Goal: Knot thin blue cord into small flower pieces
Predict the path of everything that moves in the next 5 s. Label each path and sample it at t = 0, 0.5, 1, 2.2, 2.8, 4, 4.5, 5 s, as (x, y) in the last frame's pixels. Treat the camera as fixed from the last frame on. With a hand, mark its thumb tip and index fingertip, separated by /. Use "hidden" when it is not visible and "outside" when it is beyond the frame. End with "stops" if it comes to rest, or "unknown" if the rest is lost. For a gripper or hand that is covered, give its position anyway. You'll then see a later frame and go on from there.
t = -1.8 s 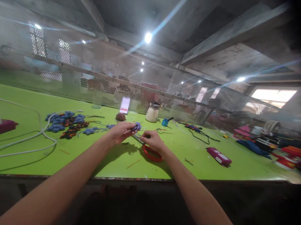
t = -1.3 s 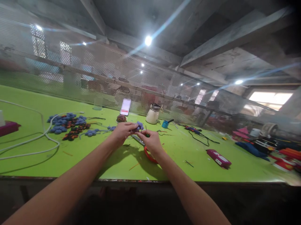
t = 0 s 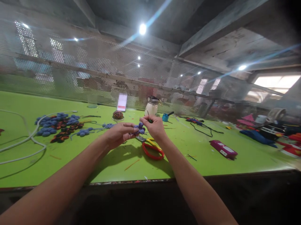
blue cord flower piece: (140, 128) (131, 118) (131, 118) (128, 119) (131, 121) (137, 121) (141, 127) (139, 125)
green-handled crochet hook: (150, 121) (147, 116) (136, 123) (135, 123) (136, 124) hidden hidden hidden
left hand: (138, 130)/(139, 128) (130, 121)/(129, 117) (129, 120)/(130, 117) (126, 119)/(126, 115) (131, 121)/(131, 118) (135, 124)/(133, 117) (137, 132)/(138, 123) (137, 129)/(136, 121)
right hand: (140, 118)/(141, 122) (145, 117)/(142, 123) (136, 124)/(137, 133) (137, 125)/(136, 131) (137, 124)/(136, 131) (141, 122)/(142, 129) (142, 123)/(148, 133) (141, 124)/(145, 133)

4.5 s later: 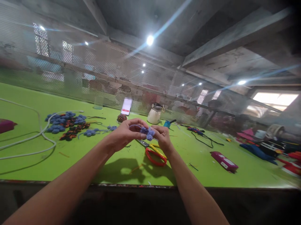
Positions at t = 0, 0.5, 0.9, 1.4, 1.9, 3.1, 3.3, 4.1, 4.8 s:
blue cord flower piece: (149, 133) (147, 131) (147, 132) (148, 133) (148, 132) (148, 134) (148, 134) (148, 134) (143, 126)
left hand: (147, 137)/(147, 129) (146, 134)/(146, 127) (147, 135)/(147, 128) (147, 136)/(147, 129) (146, 135)/(148, 127) (146, 136)/(148, 129) (146, 136)/(148, 129) (146, 137)/(148, 131) (143, 128)/(143, 121)
right hand: (150, 129)/(155, 138) (149, 130)/(151, 138) (149, 131)/(152, 139) (150, 131)/(153, 138) (150, 130)/(153, 137) (150, 130)/(155, 138) (151, 130)/(155, 137) (150, 131)/(156, 138) (153, 122)/(150, 131)

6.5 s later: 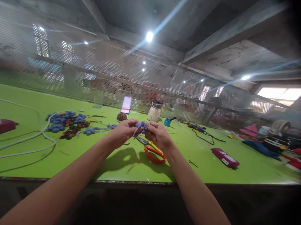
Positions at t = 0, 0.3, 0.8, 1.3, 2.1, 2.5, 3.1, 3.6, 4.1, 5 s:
blue cord flower piece: (141, 126) (140, 128) (141, 129) (139, 129) (141, 127) (137, 122) (137, 123) (136, 124) stops
green-handled crochet hook: (151, 123) (151, 125) (151, 124) (150, 127) (149, 131) (143, 127) (144, 128) (152, 130) (151, 129) (145, 128)
left hand: (145, 129)/(145, 127) (144, 130)/(145, 128) (144, 131)/(145, 130) (143, 130)/(142, 129) (142, 128)/(143, 127) (138, 124)/(139, 122) (137, 125)/(139, 123) (136, 127)/(138, 123) (137, 127)/(138, 123) (138, 129)/(139, 125)
right hand: (147, 125)/(148, 130) (144, 126)/(147, 130) (145, 126)/(147, 130) (143, 126)/(146, 130) (147, 122)/(146, 129) (143, 127)/(141, 132) (144, 127)/(144, 133) stops

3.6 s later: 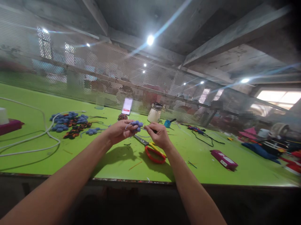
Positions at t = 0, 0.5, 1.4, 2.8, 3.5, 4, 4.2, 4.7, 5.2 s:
green-handled crochet hook: (153, 131) (152, 130) (146, 129) hidden hidden hidden hidden (142, 136) (138, 136)
left hand: (138, 128)/(139, 124) (138, 128)/(139, 124) (140, 129)/(140, 126) (140, 129)/(143, 126) (140, 128)/(142, 124) (144, 127)/(143, 124) (142, 126)/(143, 124) stops
right hand: (146, 127)/(146, 133) (145, 128)/(145, 134) (146, 129)/(145, 134) (145, 129)/(145, 134) (145, 128)/(143, 127) (146, 126)/(145, 122) (142, 127)/(145, 119) (140, 129)/(141, 119) (139, 132)/(141, 120)

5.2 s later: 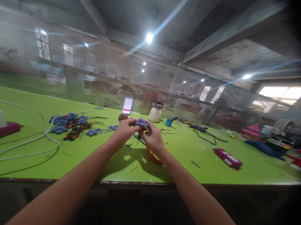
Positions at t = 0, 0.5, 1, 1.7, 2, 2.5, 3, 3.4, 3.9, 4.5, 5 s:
green-handled crochet hook: (139, 136) (138, 134) hidden hidden hidden hidden hidden hidden (150, 141) (143, 136) (144, 137)
right hand: (140, 132)/(142, 120) (141, 131)/(139, 133) (136, 137)/(133, 137) (136, 138)/(133, 138) (136, 138)/(133, 139) (135, 139)/(132, 140) (135, 140)/(132, 142) (139, 138)/(134, 137) (142, 135)/(139, 135) (145, 131)/(144, 131) (148, 128)/(146, 127)

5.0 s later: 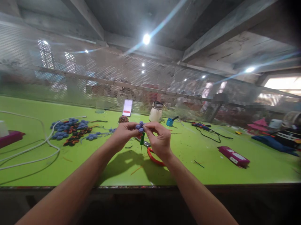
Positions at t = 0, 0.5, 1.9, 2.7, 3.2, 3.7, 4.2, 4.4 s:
blue cord flower piece: (141, 127) (141, 125) (141, 126) (143, 129) (141, 130) (141, 134) (141, 140) (142, 142)
green-handled crochet hook: (142, 139) (144, 142) (143, 140) (144, 141) (147, 140) (150, 139) (150, 139) hidden
left hand: (145, 131)/(146, 129) (144, 130)/(147, 129) (145, 129)/(145, 132) (145, 132)/(146, 134) (142, 131)/(142, 131) (140, 134)/(140, 136) (142, 139)/(139, 143) (142, 140)/(140, 143)
right hand: (146, 129)/(144, 128) (145, 128)/(142, 129) (146, 126)/(144, 128) (146, 126)/(151, 130) (146, 131)/(147, 136) (150, 137)/(151, 139) (152, 140)/(153, 144) (155, 142)/(155, 145)

